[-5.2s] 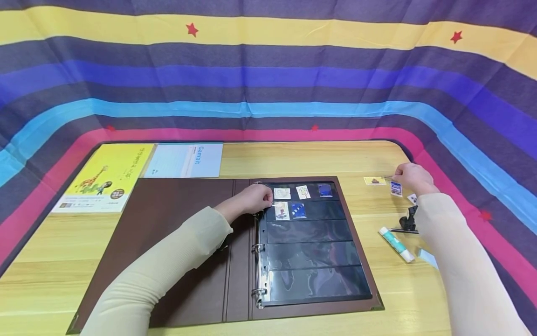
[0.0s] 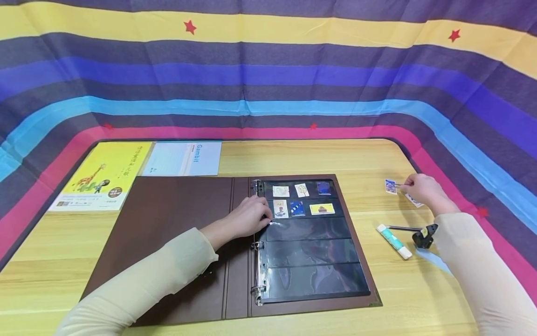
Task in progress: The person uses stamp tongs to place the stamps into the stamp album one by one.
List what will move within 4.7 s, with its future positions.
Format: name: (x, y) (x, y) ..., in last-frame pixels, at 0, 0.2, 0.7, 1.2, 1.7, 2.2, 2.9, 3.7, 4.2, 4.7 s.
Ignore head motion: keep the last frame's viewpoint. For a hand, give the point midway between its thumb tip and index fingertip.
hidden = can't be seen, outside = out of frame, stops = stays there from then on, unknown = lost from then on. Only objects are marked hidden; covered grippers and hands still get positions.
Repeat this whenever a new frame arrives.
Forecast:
metal stamp tongs: (401, 186) (401, 186) (396, 189) (392, 187) (382, 178) (311, 191) (294, 213) (293, 213) (292, 217) (287, 213)
blue and white stamp: (391, 187) (391, 187) (384, 190) (382, 193) (368, 185) (299, 200) (282, 221) (282, 222) (281, 227) (281, 227)
right hand: (406, 188) (407, 189) (404, 193) (401, 190) (390, 180) (318, 192) (301, 214) (297, 214) (298, 215) (293, 213)

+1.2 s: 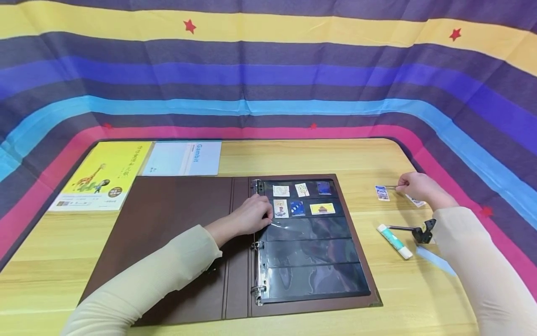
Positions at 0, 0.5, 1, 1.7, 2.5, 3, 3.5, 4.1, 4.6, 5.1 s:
metal stamp tongs: (393, 187) (383, 178) (312, 190) (294, 213) (294, 213) (292, 217) (287, 212) stops
blue and white stamp: (383, 193) (368, 185) (299, 200) (283, 221) (282, 222) (282, 227) stops
right hand: (402, 190) (391, 179) (318, 191) (301, 214) (298, 213) (298, 215) (293, 212) (290, 213) stops

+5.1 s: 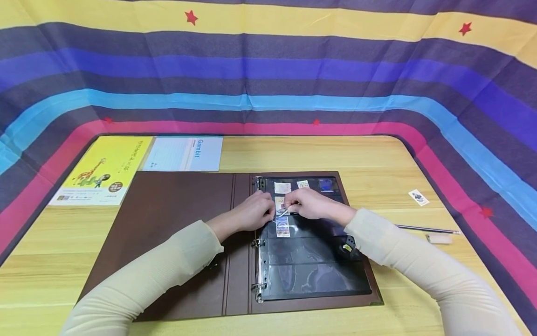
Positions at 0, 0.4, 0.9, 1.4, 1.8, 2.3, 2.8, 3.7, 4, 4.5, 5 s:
metal stamp tongs: (286, 211) (292, 204) (390, 180) (426, 199) (409, 195) (409, 190) (404, 195) (396, 194) (399, 198) (393, 196) (405, 196)
white stamp with a dark figure: (419, 197) (419, 197) (419, 197) (419, 197) (404, 195) (396, 194) (389, 197) (380, 194) (380, 193) (395, 193) (407, 202)
right hand: (290, 211) (297, 203) (396, 183) (431, 204) (419, 200) (417, 193) (414, 200) (407, 200) (410, 205) (404, 202) (416, 202)

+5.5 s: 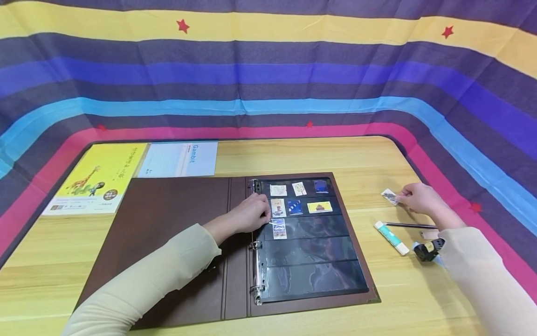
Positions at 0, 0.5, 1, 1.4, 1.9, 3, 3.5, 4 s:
metal stamp tongs: (394, 198) (373, 189) (374, 189) (373, 188) (379, 180) (333, 178) (310, 200) (312, 210)
white stamp with a dark figure: (390, 197) (368, 189) (369, 189) (369, 190) (369, 190) (319, 187) (300, 214) (303, 224)
right hand: (403, 201) (379, 192) (381, 190) (382, 188) (387, 182) (341, 178) (317, 200) (317, 210)

